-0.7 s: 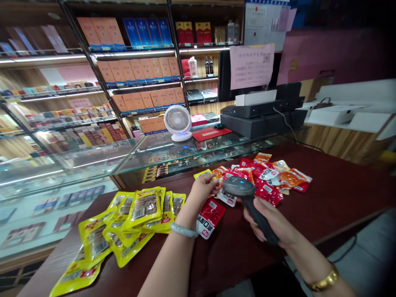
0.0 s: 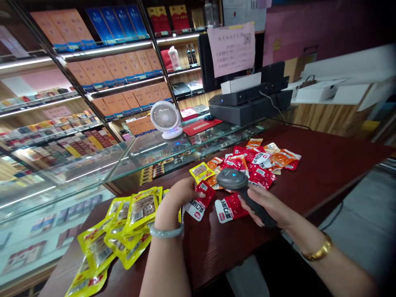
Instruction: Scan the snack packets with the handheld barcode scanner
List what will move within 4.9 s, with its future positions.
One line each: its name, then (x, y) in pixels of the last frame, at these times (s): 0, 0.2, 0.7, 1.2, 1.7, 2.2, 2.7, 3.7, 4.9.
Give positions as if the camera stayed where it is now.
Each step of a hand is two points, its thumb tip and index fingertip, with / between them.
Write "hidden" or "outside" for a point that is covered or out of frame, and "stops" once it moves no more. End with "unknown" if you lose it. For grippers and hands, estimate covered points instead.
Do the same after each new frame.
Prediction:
handheld barcode scanner: (243, 191) (241, 194) (246, 191) (261, 190) (264, 178) (230, 182) (198, 183) (214, 177) (214, 174)
red and white snack packet: (230, 208) (230, 208) (230, 208) (245, 198) hidden hidden hidden hidden hidden
red and white snack packet: (200, 200) (203, 190) (215, 181) hidden hidden hidden hidden hidden hidden
yellow snack packet: (143, 209) (143, 209) (143, 209) (143, 209) (143, 209) (143, 209) (146, 209) hidden (202, 173)
yellow snack packet: hidden hidden hidden hidden hidden hidden hidden (147, 208) (153, 199)
left hand: (202, 197)/(198, 191) (204, 186)/(197, 183) (213, 177)/(208, 173) (254, 216)/(237, 183) (263, 180)/(258, 160) (210, 179)/(205, 172) (142, 200)/(133, 203) unknown
right hand: (246, 189)/(242, 198) (245, 195)/(241, 202) (249, 191)/(244, 198) (265, 190)/(259, 199) (270, 179)/(267, 190) (232, 183)/(230, 191) (199, 180)/(200, 190) (216, 178)/(217, 184) (216, 174)/(221, 180)

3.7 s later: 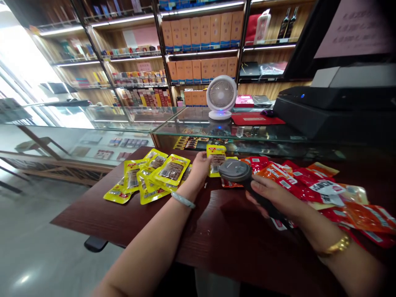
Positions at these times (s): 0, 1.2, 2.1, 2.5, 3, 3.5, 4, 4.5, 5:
handheld barcode scanner: (246, 181) (248, 178) (241, 190) (240, 192) (242, 190) (246, 186) (254, 183) (257, 180) (251, 185)
yellow snack packet: (171, 170) (179, 166) (211, 172) (218, 197) (225, 198) stops
yellow snack packet: hidden (180, 183) (180, 183) (180, 183) (187, 186) (200, 191) (209, 188) (210, 187) (245, 222)
right hand: (249, 182)/(246, 189) (251, 178)/(252, 188) (243, 193)/(241, 197) (242, 193)/(237, 196) (244, 191)/(236, 192) (250, 188)/(245, 193) (260, 184)/(262, 194) (265, 182)/(266, 192) (257, 186)/(255, 195)

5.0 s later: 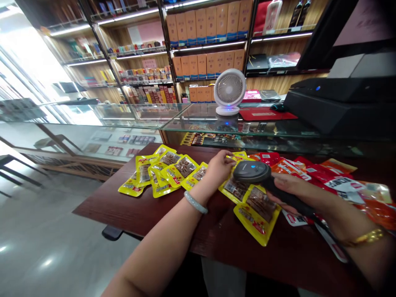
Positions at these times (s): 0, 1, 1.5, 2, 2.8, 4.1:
handheld barcode scanner: (265, 180) (265, 181) (264, 181) (263, 182) (265, 180) (257, 185)
yellow snack packet: (196, 177) (213, 172) (238, 195) (239, 196) (239, 196) hidden
yellow snack packet: (181, 170) (181, 170) (181, 170) (190, 170) (218, 175) (239, 196)
left hand: (234, 165)/(232, 157) (216, 157)/(212, 157) (238, 174)/(235, 169) (193, 158)/(184, 157) (216, 157)/(211, 157) (172, 162)/(160, 159)
right hand: (271, 180)/(269, 189) (272, 182)/(265, 188) (272, 183)/(269, 193) (270, 184)/(268, 194) (273, 181)/(269, 191) (263, 186)/(259, 194)

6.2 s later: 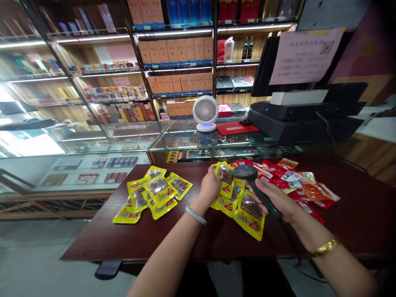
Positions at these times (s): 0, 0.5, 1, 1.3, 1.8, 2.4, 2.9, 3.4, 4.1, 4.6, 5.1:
handheld barcode scanner: (254, 181) (248, 181) (221, 198) (218, 202) (214, 197) (225, 193) (243, 192) (258, 198) (241, 204) (221, 208) (215, 206)
yellow snack packet: (159, 189) (159, 189) (160, 190) (163, 192) (177, 193) (197, 195) (211, 190) (225, 191) (253, 194) stops
yellow snack packet: (179, 185) (179, 185) (179, 185) (179, 185) (179, 185) (179, 185) (179, 185) (179, 185) (179, 185) (182, 185) (189, 182)
left hand: (221, 177)/(217, 167) (223, 177)/(215, 167) (160, 188)/(147, 184) (159, 190)/(148, 186) unknown
right hand: (254, 180)/(256, 191) (250, 180)/(254, 193) (222, 199)/(221, 202) (218, 203)/(216, 207) (214, 196)/(215, 205) (226, 192)/(224, 200) (246, 193)/(242, 202) (261, 201)/(253, 200) (243, 207)/(243, 216) (222, 208)/(218, 211) (216, 207)/(215, 213)

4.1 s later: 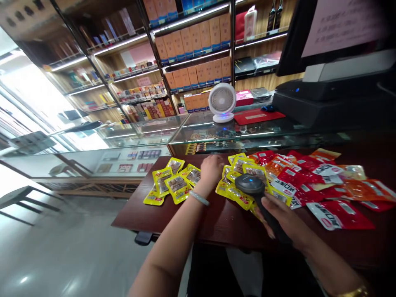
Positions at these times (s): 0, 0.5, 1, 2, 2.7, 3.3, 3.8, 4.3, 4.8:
handheld barcode scanner: (259, 196) (236, 198) (230, 195) (242, 193) (219, 194) (220, 196) (212, 193) (204, 196) (199, 195)
yellow snack packet: (192, 175) (198, 174) (204, 172) (247, 170) stops
yellow snack packet: (178, 187) (178, 187) (178, 187) (178, 187) (191, 197) (191, 194) (205, 191) (202, 198) (202, 198)
yellow snack packet: (162, 181) (162, 181) (162, 181) (162, 181) (162, 181) (162, 181) (162, 181) (162, 183) (174, 174)
left hand: (222, 164)/(220, 160) (194, 169)/(186, 169) (197, 170)/(191, 170) (204, 173)/(199, 167) (192, 201)/(181, 189) (192, 199)/(186, 197) (203, 189)/(202, 181) (160, 185)/(159, 190) (174, 181)/(176, 181)
right hand: (260, 198)/(260, 208) (237, 198)/(233, 201) (231, 196)/(230, 202) (243, 197)/(241, 202) (218, 194)/(221, 203) (221, 197)/(222, 205) (212, 193)/(216, 200) (202, 196)/(204, 202) (198, 195)/(199, 202)

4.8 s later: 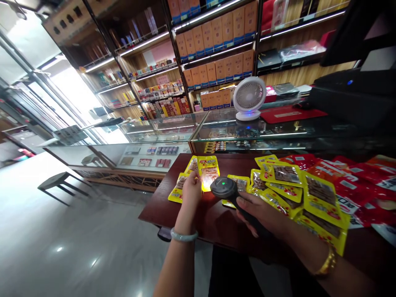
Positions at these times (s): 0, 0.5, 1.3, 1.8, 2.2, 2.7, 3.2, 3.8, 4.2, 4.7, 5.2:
handheld barcode scanner: (235, 198) (240, 186) (238, 174) (242, 177) (241, 181) (237, 183) (250, 183) (242, 198) (253, 194) (272, 186) (270, 184)
yellow snack packet: (209, 172) (234, 188) (234, 188) hidden hidden hidden hidden hidden hidden hidden hidden
yellow snack packet: (194, 165) (196, 164) (211, 167) (234, 189) (235, 192) (235, 192) hidden hidden hidden hidden hidden
yellow snack packet: hidden hidden (195, 167) (195, 167) (195, 167) (221, 161) (243, 169) (239, 169) (239, 169) hidden hidden
yellow snack packet: (178, 189) (178, 189) (178, 189) (178, 189) (178, 189) (178, 189) (178, 189) (198, 198) (225, 186) (250, 177) (242, 176)
left hand: (199, 179)/(201, 179) (207, 168)/(201, 168) (208, 169)/(202, 165) (226, 173)/(221, 169) (198, 171)/(189, 171) (214, 165)/(211, 167) (229, 173)/(230, 171) (198, 186)/(191, 185) (211, 177)/(209, 175) (242, 168)/(239, 164) (234, 166)/(227, 168)
right hand: (235, 198)/(234, 206) (240, 185)/(241, 193) (240, 170)/(241, 180) (242, 174)/(243, 183) (241, 179)/(238, 186) (238, 182)/(234, 186) (252, 181)/(252, 192) (245, 198)/(245, 207) (256, 194)/(254, 202) (276, 187)/(277, 201) (272, 181)/(269, 192)

